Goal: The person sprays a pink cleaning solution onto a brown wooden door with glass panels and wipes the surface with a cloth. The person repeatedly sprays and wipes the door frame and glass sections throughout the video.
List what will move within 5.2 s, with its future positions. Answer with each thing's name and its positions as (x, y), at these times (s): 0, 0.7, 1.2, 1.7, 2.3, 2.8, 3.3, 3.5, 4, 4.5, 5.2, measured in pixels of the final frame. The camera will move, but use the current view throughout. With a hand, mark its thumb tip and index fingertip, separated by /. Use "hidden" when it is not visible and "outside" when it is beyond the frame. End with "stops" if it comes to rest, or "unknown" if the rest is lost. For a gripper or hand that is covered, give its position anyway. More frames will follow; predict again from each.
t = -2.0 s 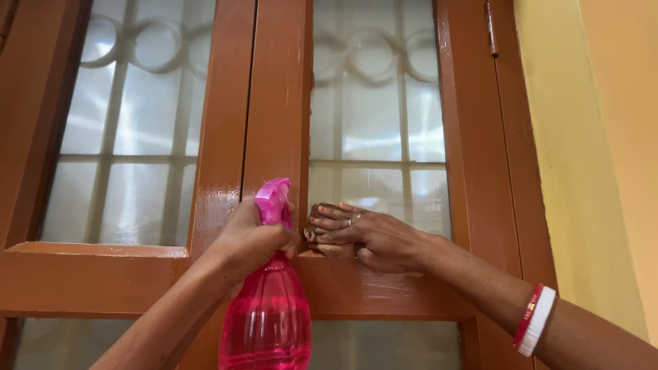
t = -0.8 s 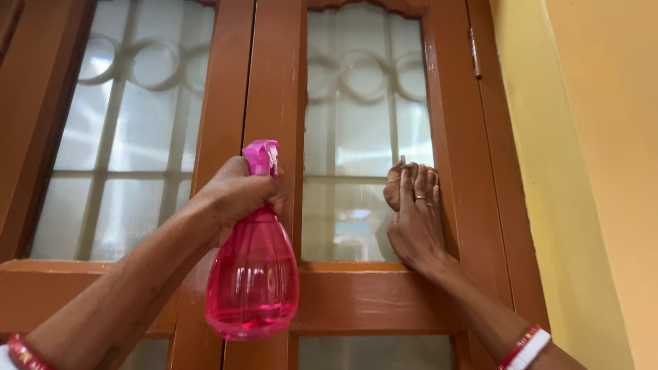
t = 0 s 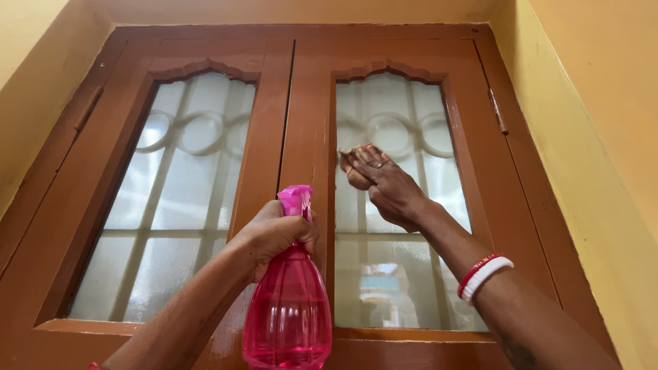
pink spray bottle: (289, 287) (292, 290) (295, 291) (293, 295) (290, 300) (288, 305) (292, 307) (293, 308) (292, 320) (288, 340) (280, 356)
brown cloth: (358, 170) (357, 282) (367, 195) (431, 182) (440, 244) (419, 214) (360, 266) (363, 294) (416, 207) (433, 248) (411, 260)
left hand: (308, 244)/(310, 232) (311, 245)/(311, 234) (312, 247)/(313, 235) (309, 250)/(311, 235) (310, 258)/(309, 247) (311, 262)/(310, 251) (311, 265)/(316, 257) (317, 264)/(318, 253) (312, 274)/(317, 257) (310, 290)/(312, 261) (309, 302)/(317, 278)
right hand: (381, 186)/(358, 152) (393, 295)/(338, 271) (385, 217)/(368, 177) (427, 199)/(441, 162) (428, 270)/(455, 225) (419, 241)/(425, 194) (388, 278)/(338, 263) (396, 307)/(343, 282) (422, 231)/(417, 187) (435, 284)/(441, 227) (420, 283)/(407, 237)

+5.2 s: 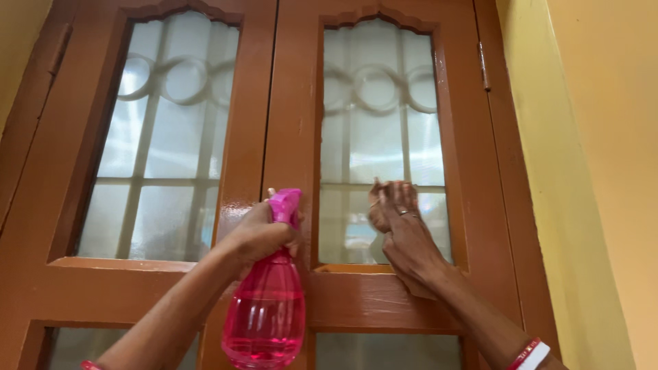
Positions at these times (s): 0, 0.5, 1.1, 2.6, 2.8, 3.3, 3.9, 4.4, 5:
pink spray bottle: (268, 287) (272, 285) (275, 286) (273, 292) (266, 308) (256, 348) (260, 357) outside outside
brown cloth: (386, 208) (338, 255) (432, 255) (414, 251) (429, 255) (374, 269) (360, 276) (441, 284) (328, 308)
left hand: (293, 243)/(300, 223) (294, 242)/(295, 234) (295, 247)/(295, 239) (292, 254)/(294, 241) (290, 270)/(296, 243) (286, 310)/(288, 294) (289, 313)/(294, 286) (286, 335)/(295, 298) (289, 362)/(293, 308)
right hand: (392, 227)/(384, 187) (366, 275)/(335, 254) (449, 273)/(424, 241) (428, 273)/(412, 236) (444, 282)/(430, 241) (383, 296)/(372, 260) (373, 300)/(362, 257) (437, 319)/(440, 265) (341, 349)/(309, 296)

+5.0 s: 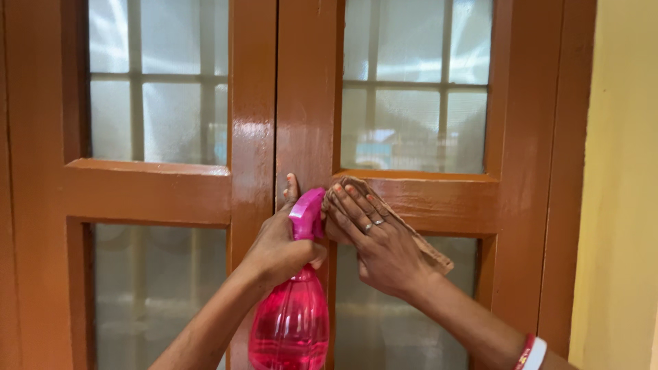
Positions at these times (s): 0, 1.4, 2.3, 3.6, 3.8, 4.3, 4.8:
pink spray bottle: (292, 290) (302, 346) outside outside outside outside outside
brown cloth: (352, 212) (448, 262) (398, 259) (397, 287) (385, 344) (406, 266) (379, 364)
left hand: (316, 256)/(317, 210) (327, 320)/(324, 277) (324, 348)/(325, 300) (323, 351)/(325, 304) (322, 347)/(323, 303) stops
right hand: (363, 248)/(333, 200) (430, 295)/(455, 245) (386, 292)/(404, 238) (414, 317)/(385, 276) (417, 369)/(369, 341) (426, 293)/(395, 251) outside/(358, 357)

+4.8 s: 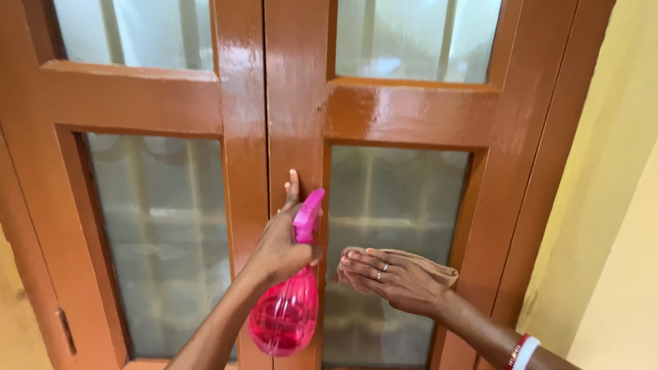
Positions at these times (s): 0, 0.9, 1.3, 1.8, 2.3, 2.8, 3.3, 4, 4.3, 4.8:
pink spray bottle: (288, 280) (157, 151) (165, 133) (172, 129) (174, 141) (160, 130) (130, 120) (121, 151) (110, 158) (143, 168)
brown cloth: (368, 268) (264, 84) outside (247, 80) (266, 2) (267, 118) outside (249, 175) (268, 92) (273, 128)
left hand: (315, 253)/(317, 210) (189, 102)/(195, 84) (189, 85)/(202, 60) (200, 85)/(207, 71) (200, 96)/(204, 86) (194, 78)/(204, 54) (157, 74)/(179, 49) (152, 105)/(160, 89) (146, 118)/(137, 106) (174, 125)/(185, 105)
right hand: (387, 281)/(349, 262) (286, 116)/(247, 74) (285, 15)/outside (273, 111)/(216, 88) (291, 37)/outside (289, 148)/(248, 107) (266, 22)/outside (276, 207)/(222, 176) (289, 113)/(250, 75) (298, 164)/(255, 119)

